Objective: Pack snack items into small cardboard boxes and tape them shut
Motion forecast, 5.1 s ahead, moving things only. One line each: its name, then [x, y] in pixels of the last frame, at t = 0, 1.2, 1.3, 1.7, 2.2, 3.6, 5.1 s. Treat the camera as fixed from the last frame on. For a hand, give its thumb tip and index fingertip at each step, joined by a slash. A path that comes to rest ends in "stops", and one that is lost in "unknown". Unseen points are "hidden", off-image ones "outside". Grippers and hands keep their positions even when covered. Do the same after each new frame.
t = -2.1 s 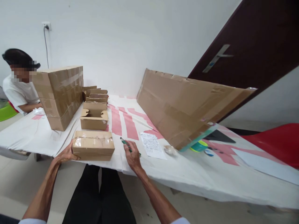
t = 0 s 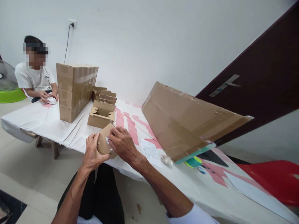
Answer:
small taped cardboard box: [107, 140] [107, 142] [107, 142] [108, 142] [108, 142] [108, 143] [111, 145]
left hand: [107, 154]/[101, 133] [110, 155]/[103, 134] [110, 155]/[103, 134] [111, 155]/[103, 135] [112, 156]/[104, 136] [111, 157]/[104, 136] [113, 159]/[107, 137]
right hand: [109, 138]/[109, 141] [111, 139]/[110, 142] [111, 140]/[110, 142] [112, 140]/[110, 142] [112, 141]/[110, 143] [111, 140]/[111, 143] [114, 140]/[114, 144]

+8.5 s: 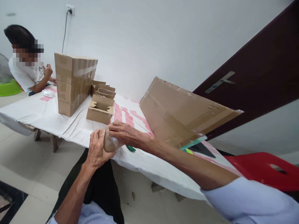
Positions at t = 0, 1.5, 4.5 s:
small taped cardboard box: [111, 139] [110, 139] [111, 130]
left hand: [111, 151]/[107, 129] [111, 151]/[106, 129] [104, 140]/[98, 121]
right hand: [113, 135]/[112, 139] [115, 135]/[111, 138] [156, 140]/[152, 140]

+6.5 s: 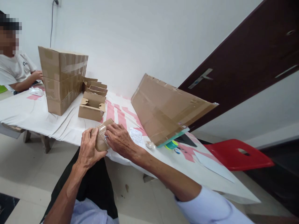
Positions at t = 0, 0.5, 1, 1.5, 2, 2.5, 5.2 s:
right hand: [107, 135]/[107, 138] [107, 135]/[107, 136] [107, 136]/[106, 138] [107, 136]/[107, 139] [108, 134]/[109, 138] [108, 137]/[108, 142] [144, 140]/[142, 141]

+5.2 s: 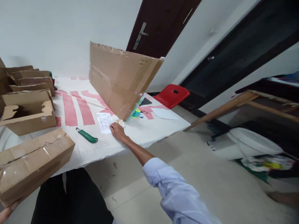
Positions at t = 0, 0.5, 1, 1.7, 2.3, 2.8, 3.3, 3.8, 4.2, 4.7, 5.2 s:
small taped cardboard box: hidden hidden [26, 170] [31, 172] [32, 177] [34, 179] [33, 182] [34, 185] [33, 188] [36, 186] [32, 183]
green utility knife: [87, 136] [87, 136] [87, 136] [87, 136] [84, 142] [84, 141] [79, 141] outside outside outside [66, 174]
right hand: [112, 127]/[110, 129] [120, 130]/[116, 125] [114, 134]/[111, 129] [110, 134]/[108, 132] [81, 147]/[80, 143] [77, 145]/[77, 140] [84, 139]/[81, 139] [29, 173]/[27, 171] [6, 184]/[11, 180] [57, 152]/[57, 152] [82, 144]/[80, 142]

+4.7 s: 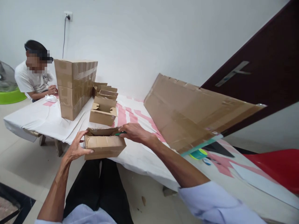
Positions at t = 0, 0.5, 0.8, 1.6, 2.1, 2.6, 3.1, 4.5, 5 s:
small taped cardboard box: [105, 145] [104, 142] [104, 141] [104, 141] [105, 142] [106, 143] [106, 145] [116, 140] [116, 140]
green utility knife: [121, 133] [140, 143] [152, 148] [152, 148] [152, 148] [152, 148] [152, 148] [152, 148] hidden
white and teal snack packet: hidden hidden hidden hidden [104, 140] [104, 140] [101, 142] [111, 118] [105, 100]
left hand: [92, 150]/[89, 131] [90, 147]/[87, 127] [89, 145]/[87, 126] [90, 146]/[88, 126] [89, 146]/[87, 127] [92, 150]/[87, 127] [93, 152]/[88, 128] [100, 123]/[92, 103] [92, 99]/[87, 93]
right hand: [120, 135]/[120, 135] [132, 142]/[130, 141] [126, 132]/[124, 129] [112, 136]/[112, 136] [114, 153]/[111, 155] [105, 143]/[102, 137] [104, 145]/[100, 138] [111, 119]/[105, 102] [120, 104]/[111, 99]

